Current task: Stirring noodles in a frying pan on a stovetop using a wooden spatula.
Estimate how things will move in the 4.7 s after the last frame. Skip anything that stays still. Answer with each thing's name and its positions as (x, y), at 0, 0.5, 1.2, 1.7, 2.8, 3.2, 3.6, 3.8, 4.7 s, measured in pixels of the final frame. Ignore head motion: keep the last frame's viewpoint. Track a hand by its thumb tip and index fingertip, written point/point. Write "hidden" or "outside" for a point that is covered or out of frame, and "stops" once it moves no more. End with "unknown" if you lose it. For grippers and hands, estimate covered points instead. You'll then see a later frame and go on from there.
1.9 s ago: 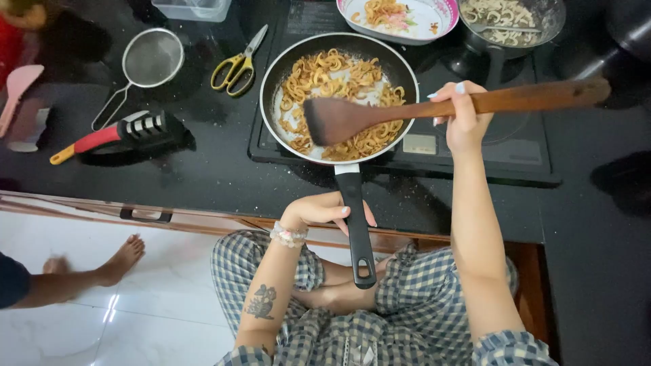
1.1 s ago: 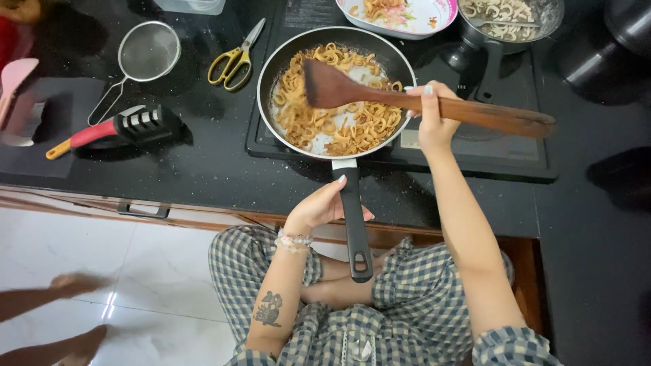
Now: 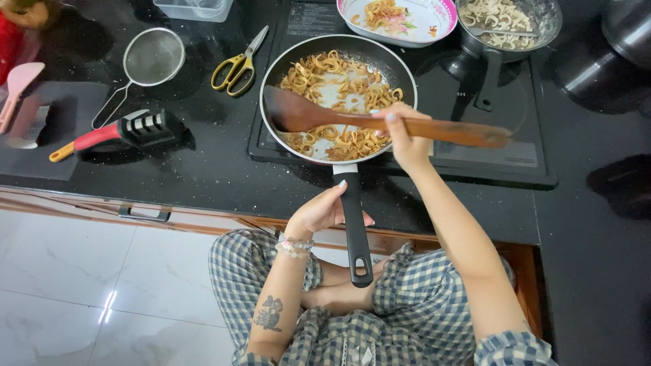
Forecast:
wooden spatula: (371, 121) (400, 93) (396, 110) (397, 110) (413, 102) (397, 113) (387, 123) (417, 104) (414, 121)
right hand: (388, 113)/(374, 118) (397, 95)/(395, 91) (387, 102)/(385, 101) (386, 103)/(386, 103) (406, 94)/(404, 94) (395, 103)/(391, 109) (384, 113)/(377, 117) (412, 90)/(408, 98) (425, 102)/(408, 116)

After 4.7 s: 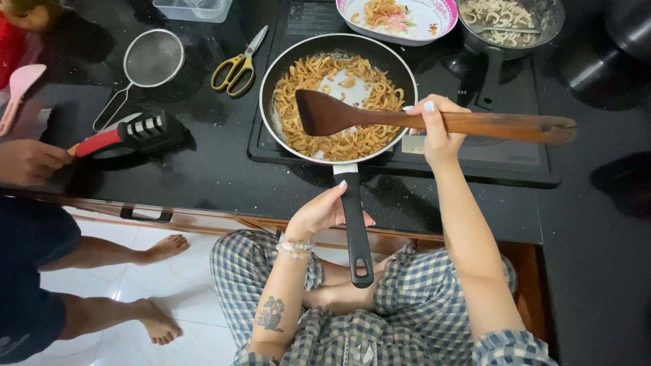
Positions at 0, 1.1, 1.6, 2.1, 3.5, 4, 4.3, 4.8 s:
wooden spatula: (417, 120) (472, 114) (372, 128) (424, 95) (396, 114) (378, 120) (390, 115) (367, 167)
golden fried noodles: (339, 108) (335, 109) (337, 107) (340, 104) (336, 105) (333, 107) (329, 115) (326, 134)
right hand: (428, 101)/(410, 115) (475, 93)/(456, 113) (364, 126)/(362, 124) (428, 83)/(420, 88) (396, 103)/(390, 110) (371, 118)/(368, 117) (385, 117)/(391, 107) (368, 179)/(394, 158)

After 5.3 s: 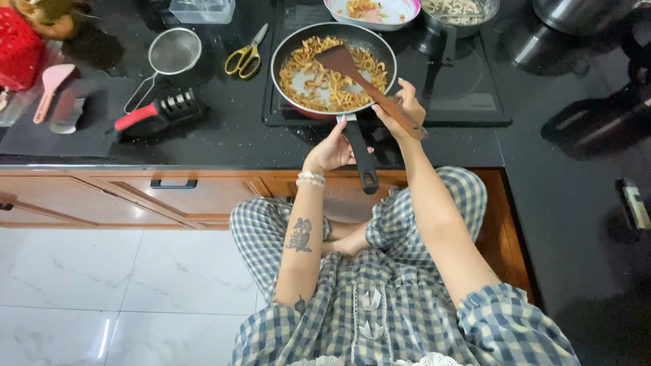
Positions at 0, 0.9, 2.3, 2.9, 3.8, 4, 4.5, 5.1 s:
wooden spatula: (370, 88) (374, 87) (374, 83) (374, 84) (374, 83) (376, 82) (382, 70) (387, 57)
golden fried noodles: (333, 77) (333, 77) (333, 77) (333, 77) (333, 77) (333, 77) (340, 68) (337, 61)
left hand: (341, 108)/(355, 138) (347, 107)/(364, 132) (349, 107)/(369, 133) stops
right hand: (373, 100)/(399, 81) (386, 98)/(397, 88) (388, 102)/(395, 94) (388, 102)/(394, 93) (389, 102)/(394, 93) (390, 102)/(396, 92) (409, 82)/(405, 79) (398, 72)/(394, 70)

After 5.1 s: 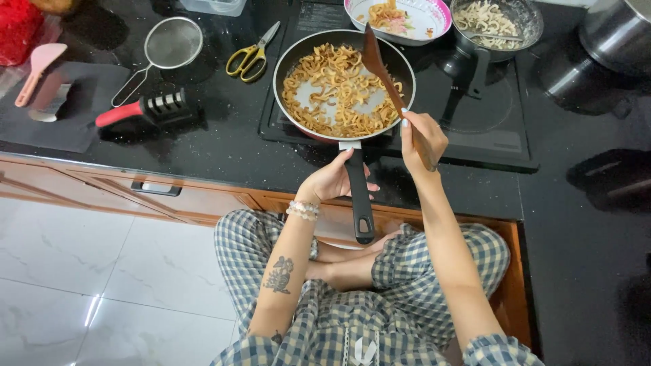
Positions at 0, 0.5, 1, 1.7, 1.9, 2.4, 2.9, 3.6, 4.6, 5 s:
wooden spatula: (395, 98) (379, 113) (398, 104) (382, 112) (370, 127) (401, 107) (399, 115) (397, 113) (378, 120) (418, 105)
right hand: (405, 116)/(401, 113) (420, 134)/(411, 130) (419, 132)/(411, 127) (419, 134)/(411, 129) (409, 140)/(401, 138) (422, 136)/(415, 130) (414, 132)/(408, 129) (415, 137)/(409, 131) (405, 139)/(398, 134) (431, 130)/(426, 124)

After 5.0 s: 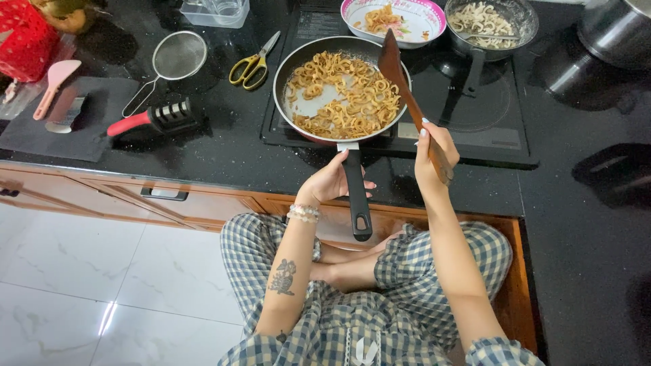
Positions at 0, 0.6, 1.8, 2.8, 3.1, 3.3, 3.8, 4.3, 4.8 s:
wooden spatula: (412, 105) (367, 124) (366, 125) (378, 112) (365, 124) (354, 131) (378, 102) (418, 109) (372, 107)
right hand: (426, 128)/(420, 123) (400, 144)/(393, 139) (396, 146)/(390, 140) (394, 132)/(390, 126) (400, 144)/(393, 137) (381, 147)/(373, 142) (390, 123)/(390, 116) (428, 125)/(429, 123) (386, 129)/(385, 123)

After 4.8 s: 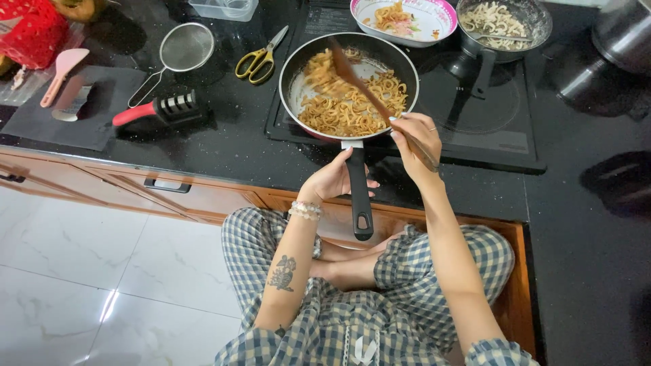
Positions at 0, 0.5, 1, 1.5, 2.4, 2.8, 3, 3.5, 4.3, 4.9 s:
wooden spatula: (378, 105) (386, 129) (373, 117) (392, 139) (431, 112) (418, 133) (400, 142) (391, 143) (405, 112) (421, 112)
golden fried noodles: (350, 96) (347, 97) (352, 95) (352, 90) (354, 92) (347, 94) (347, 92) (345, 89) (340, 94) (337, 90)
right hand: (392, 127)/(391, 121) (414, 147)/(408, 145) (390, 137)/(390, 129) (430, 142)/(421, 141) (436, 131)/(436, 131) (433, 143)/(429, 144) (428, 156)/(421, 158) (417, 148)/(411, 149) (423, 125)/(420, 124) (428, 130)/(429, 130)

